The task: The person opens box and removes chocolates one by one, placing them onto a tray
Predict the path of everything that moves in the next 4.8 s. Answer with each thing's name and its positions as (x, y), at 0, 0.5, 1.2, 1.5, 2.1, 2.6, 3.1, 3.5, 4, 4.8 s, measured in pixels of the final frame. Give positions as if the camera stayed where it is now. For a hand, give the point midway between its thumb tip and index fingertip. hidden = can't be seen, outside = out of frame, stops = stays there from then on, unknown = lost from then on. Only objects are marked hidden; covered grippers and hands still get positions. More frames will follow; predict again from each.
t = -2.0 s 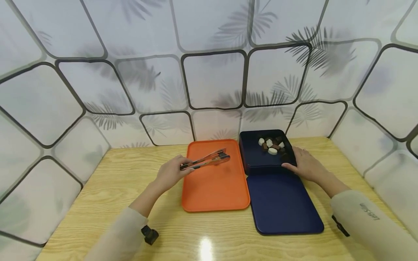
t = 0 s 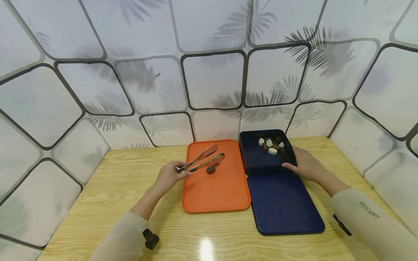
metal tongs: (200, 161) (213, 156) (222, 145) (229, 142) (248, 144) (257, 150) (257, 148) (257, 148) (253, 150) (256, 147)
left hand: (190, 170) (202, 163) (212, 151) (219, 148) (239, 149) (248, 156) (246, 153) (245, 152) (243, 154) (246, 152)

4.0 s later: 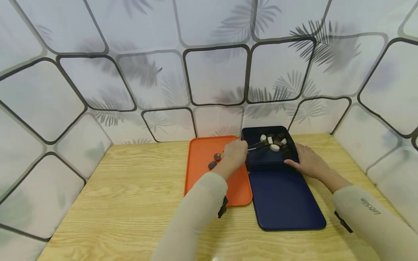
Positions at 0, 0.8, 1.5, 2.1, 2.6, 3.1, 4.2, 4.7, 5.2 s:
metal tongs: (255, 146) (259, 144) (256, 147) (252, 144) (248, 143) (252, 147) (254, 147) (251, 147) (246, 145)
brown rectangular chocolate: (267, 143) (267, 141) (267, 144) (267, 139) (263, 153) (263, 153) (265, 150) (264, 147) (261, 143)
left hand: (245, 151) (248, 149) (245, 151) (243, 150) (240, 149) (242, 152) (244, 150) (242, 152) (236, 152)

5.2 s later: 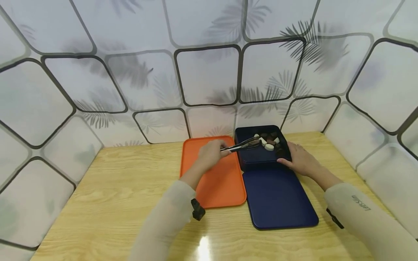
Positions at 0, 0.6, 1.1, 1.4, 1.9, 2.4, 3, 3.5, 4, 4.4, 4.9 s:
metal tongs: (239, 145) (227, 153) (207, 161) (202, 167) (200, 172) (200, 174) (196, 174) (195, 170) (199, 161) (210, 150) (229, 143)
brown rectangular chocolate: (254, 142) (244, 148) (224, 157) (219, 163) (218, 168) stops
left hand: (230, 152) (216, 159) (197, 170) (191, 175) (189, 180) (187, 185) (183, 183) (182, 180) (186, 170) (197, 159) (217, 151)

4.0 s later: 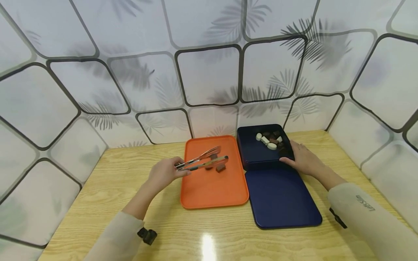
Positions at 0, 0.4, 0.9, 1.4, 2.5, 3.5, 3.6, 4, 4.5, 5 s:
metal tongs: (201, 161) (212, 150) (230, 143) (246, 141) hidden (267, 151) (266, 150) (263, 145) (258, 144) (244, 144)
dark square chocolate: hidden (282, 150) (282, 150) (282, 150) (282, 150) (280, 149) (280, 147) (280, 140) (277, 138) (264, 136)
left hand: (188, 170) (200, 159) (218, 151) (234, 149) unknown

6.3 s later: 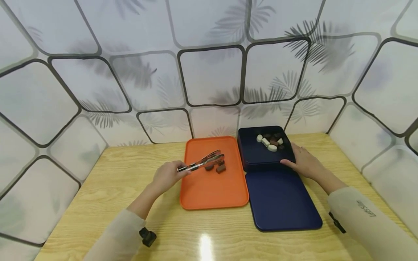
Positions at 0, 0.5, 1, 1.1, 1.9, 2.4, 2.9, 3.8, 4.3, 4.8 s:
metal tongs: (201, 162) (199, 158) (206, 154) (208, 154) (231, 144) (244, 142) (250, 141) (256, 143) (256, 144) (253, 141)
left hand: (189, 172) (188, 167) (193, 164) (195, 162) (220, 150) (234, 152) (241, 150) (248, 152) (246, 152) (243, 147)

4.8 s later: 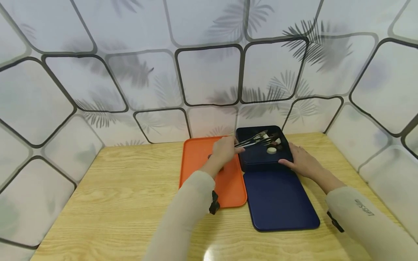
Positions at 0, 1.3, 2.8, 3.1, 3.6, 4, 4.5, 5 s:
metal tongs: (251, 141) (214, 158) (202, 172) (212, 165) (226, 158) (244, 148) (256, 145) (257, 147)
pair of white chocolate pieces: (266, 136) (233, 149) (211, 176) (211, 176) (211, 176) (211, 176) hidden hidden
left hand: (241, 147) (203, 167) (189, 181) (199, 174) (215, 165) (230, 156) (243, 151) (247, 154)

